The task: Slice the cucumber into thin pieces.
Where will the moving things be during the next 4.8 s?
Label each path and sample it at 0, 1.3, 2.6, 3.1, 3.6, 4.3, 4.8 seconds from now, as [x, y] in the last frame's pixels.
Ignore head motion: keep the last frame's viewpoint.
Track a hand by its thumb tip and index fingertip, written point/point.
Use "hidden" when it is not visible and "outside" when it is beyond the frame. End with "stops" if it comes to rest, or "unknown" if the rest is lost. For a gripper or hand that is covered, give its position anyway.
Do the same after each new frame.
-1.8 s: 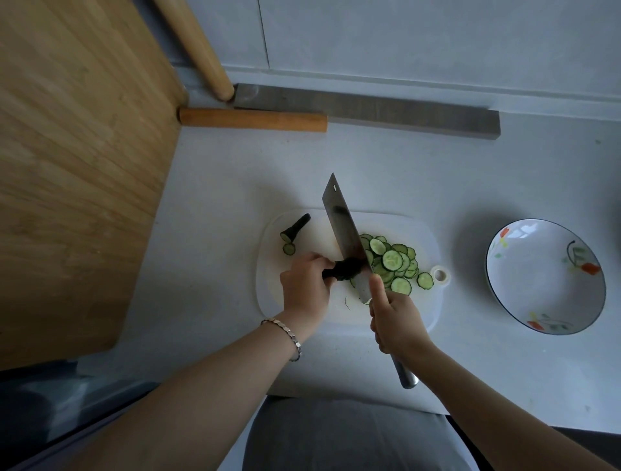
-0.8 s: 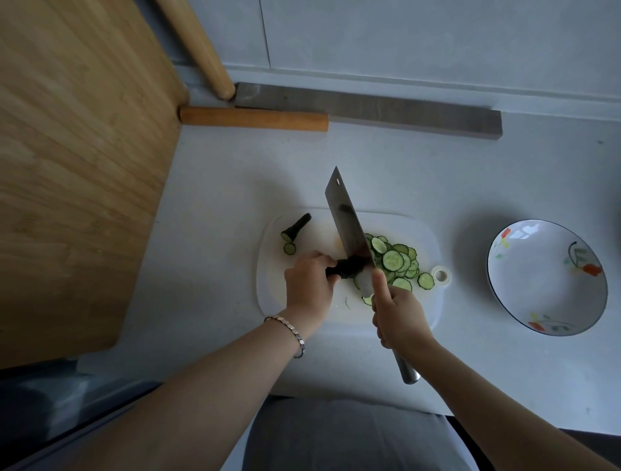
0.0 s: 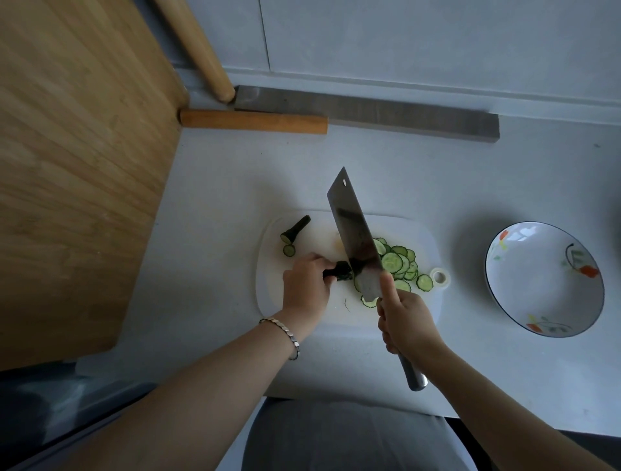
steel cleaver: [357, 243] [349, 245] [344, 249] [353, 248] [349, 247] [374, 244] [380, 277]
left hand: [333, 275]/[334, 266] [332, 275]/[333, 265] [329, 275]/[333, 266] [328, 273]/[329, 264] [327, 272]/[328, 262] [327, 235]/[326, 222] [394, 288]/[395, 253]
right hand: [377, 271]/[383, 312] [368, 274]/[374, 313] [363, 274]/[369, 313] [375, 275]/[382, 317] [370, 275]/[381, 315] [401, 278]/[418, 315] [401, 314]/[440, 308]

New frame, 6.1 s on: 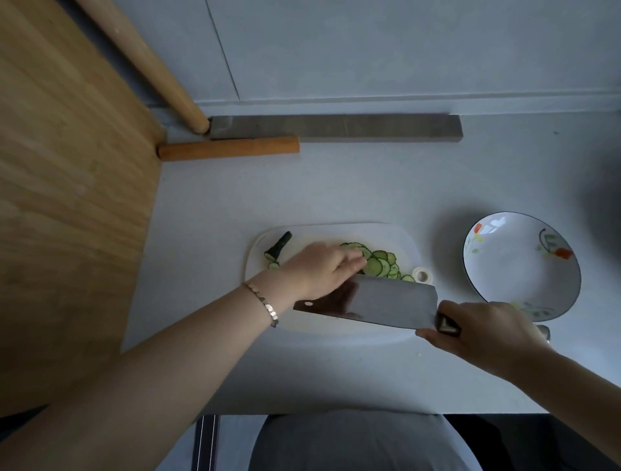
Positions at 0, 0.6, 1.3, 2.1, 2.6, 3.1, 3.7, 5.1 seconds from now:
steel cleaver: [378, 301] [353, 254] [342, 252] [327, 259] [333, 252] [324, 255] [331, 255] [323, 257]
left hand: [362, 260]/[363, 255] [315, 282]/[315, 267] [316, 285]/[319, 275] [314, 284]/[318, 276] stops
right hand: [414, 324]/[445, 316] [377, 276]/[385, 319] [364, 274]/[374, 315] [345, 280]/[356, 317] [356, 275]/[366, 315] [344, 279]/[358, 316] [353, 279]/[361, 318] [345, 283]/[356, 321]

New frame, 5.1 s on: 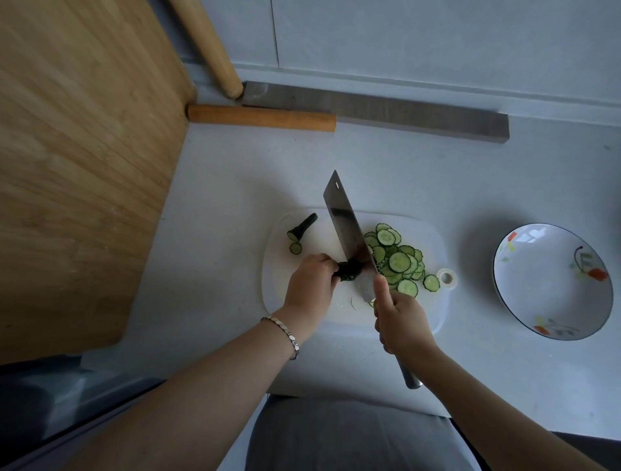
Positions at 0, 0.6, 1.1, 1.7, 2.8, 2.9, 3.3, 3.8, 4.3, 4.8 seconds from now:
steel cleaver: [353, 245] [363, 247] [360, 244] [363, 248] [360, 248] [367, 248] [358, 248] [354, 253] [388, 243] [385, 267]
left hand: [336, 271]/[336, 263] [332, 272]/[339, 263] [335, 270]/[339, 260] [333, 272]/[336, 263] [330, 272]/[337, 262] [332, 272]/[338, 261] [332, 271]/[337, 261] [330, 270]/[336, 265] [339, 262]/[341, 248] [394, 271]/[406, 262]
right hand: [374, 275]/[379, 315] [383, 274]/[383, 314] [379, 271]/[383, 312] [381, 277]/[385, 317] [377, 273]/[378, 313] [383, 274]/[383, 315] [379, 277]/[382, 317] [370, 281]/[372, 319] [410, 273]/[415, 316] [406, 296]/[434, 293]

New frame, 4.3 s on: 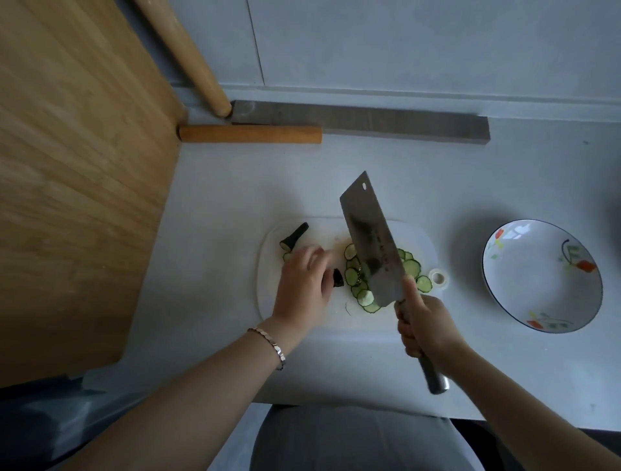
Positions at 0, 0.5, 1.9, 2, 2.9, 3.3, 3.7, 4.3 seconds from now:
steel cleaver: [376, 247] [374, 270] [414, 301] [415, 306] [356, 266] [365, 248] [348, 251] [335, 253]
dark green cucumber: [336, 278] [336, 278] [336, 278] [336, 278] [306, 276] [329, 272] stops
left hand: [330, 267]/[331, 254] [383, 273]/[395, 264] [385, 255]/[385, 220] [372, 247]/[370, 216] [298, 283]/[293, 271] [328, 278]/[326, 266] [324, 277]/[322, 266] [322, 275]/[322, 266]
right hand: [399, 274]/[405, 316] [395, 297]/[424, 293] [467, 318]/[490, 331] [469, 320]/[491, 334] [376, 286]/[380, 328] [383, 273]/[386, 315] [368, 274]/[375, 317] [354, 281]/[367, 319]

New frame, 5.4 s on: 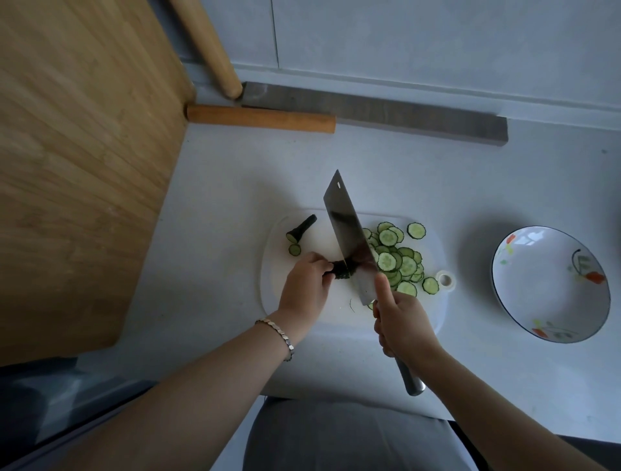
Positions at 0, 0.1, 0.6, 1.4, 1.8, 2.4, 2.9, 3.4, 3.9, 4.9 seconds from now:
right hand: [374, 273]/[378, 313] [374, 273]/[378, 313] [361, 277]/[366, 316] [375, 271]/[380, 312] [369, 275]/[376, 315] [373, 271]/[380, 312] stops

